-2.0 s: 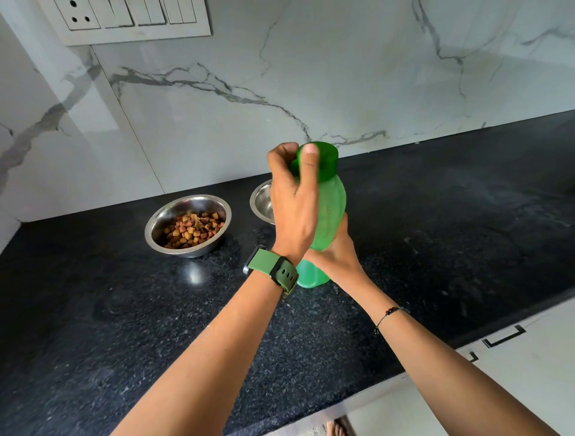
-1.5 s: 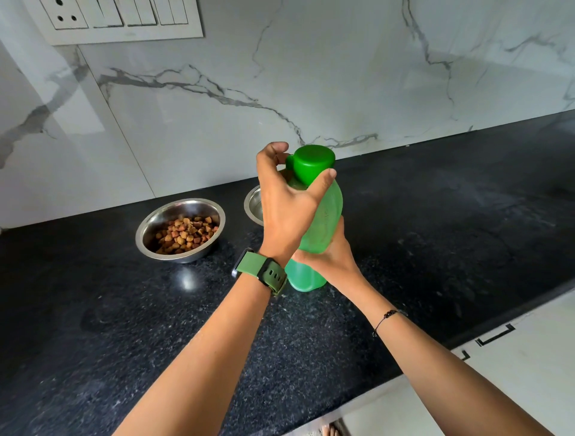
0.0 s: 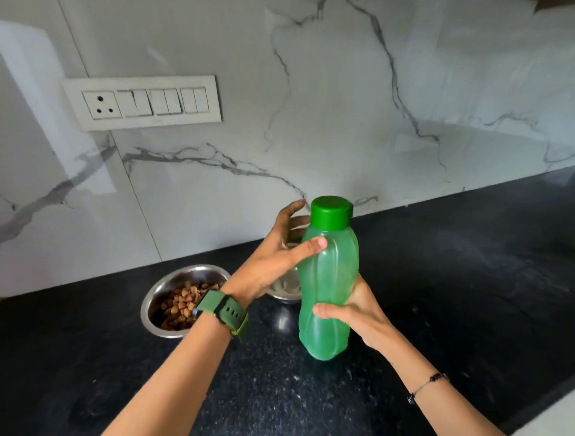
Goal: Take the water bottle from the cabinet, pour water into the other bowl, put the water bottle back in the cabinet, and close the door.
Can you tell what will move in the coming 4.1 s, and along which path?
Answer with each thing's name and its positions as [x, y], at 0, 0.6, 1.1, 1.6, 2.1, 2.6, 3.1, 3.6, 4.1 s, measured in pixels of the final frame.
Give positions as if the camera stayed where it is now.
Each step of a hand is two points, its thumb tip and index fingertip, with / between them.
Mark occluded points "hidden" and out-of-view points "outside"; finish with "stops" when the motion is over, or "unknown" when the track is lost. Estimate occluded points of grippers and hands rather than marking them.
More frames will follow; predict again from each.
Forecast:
green plastic water bottle: [328, 279] outside outside outside outside stops
left hand: [332, 241]/[311, 199] outside outside outside outside unknown
right hand: [313, 314]/[321, 270] outside outside outside outside unknown

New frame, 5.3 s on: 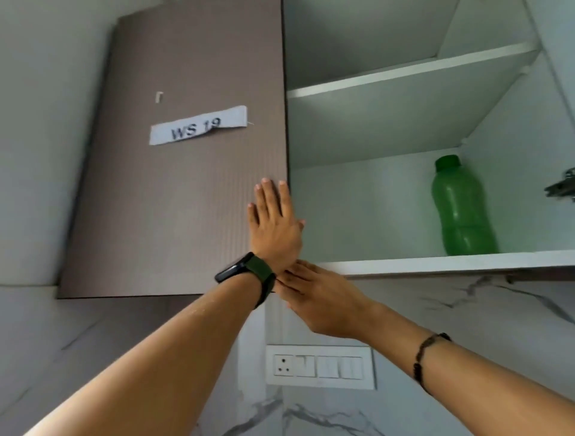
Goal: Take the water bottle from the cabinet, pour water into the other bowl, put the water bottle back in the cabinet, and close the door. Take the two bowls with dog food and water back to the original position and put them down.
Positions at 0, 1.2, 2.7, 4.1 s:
brown cabinet door labelled WS 19: [184, 153] hidden [120, 140] hidden
brown cabinet door with instruction sheet: hidden outside [408, 79] hidden

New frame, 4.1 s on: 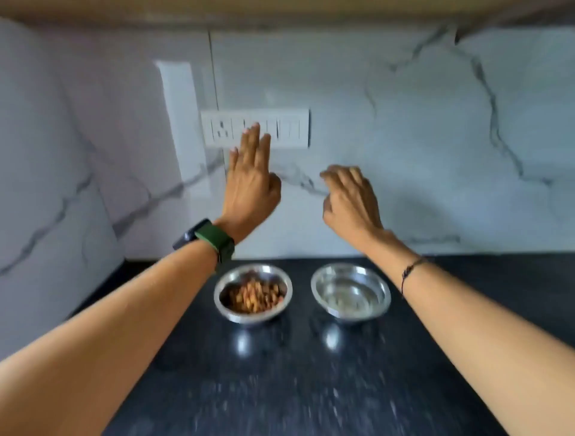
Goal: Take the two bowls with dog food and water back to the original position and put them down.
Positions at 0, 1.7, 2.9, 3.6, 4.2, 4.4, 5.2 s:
steel bowl of dog food: [253, 293] outside hidden hidden hidden hidden outside
steel bowl of water: [350, 293] [206, 317] hidden hidden hidden outside outside
left hand: [266, 173]/[263, 129] outside unknown
right hand: [333, 198]/[325, 184] [239, 333]/[244, 307] unknown

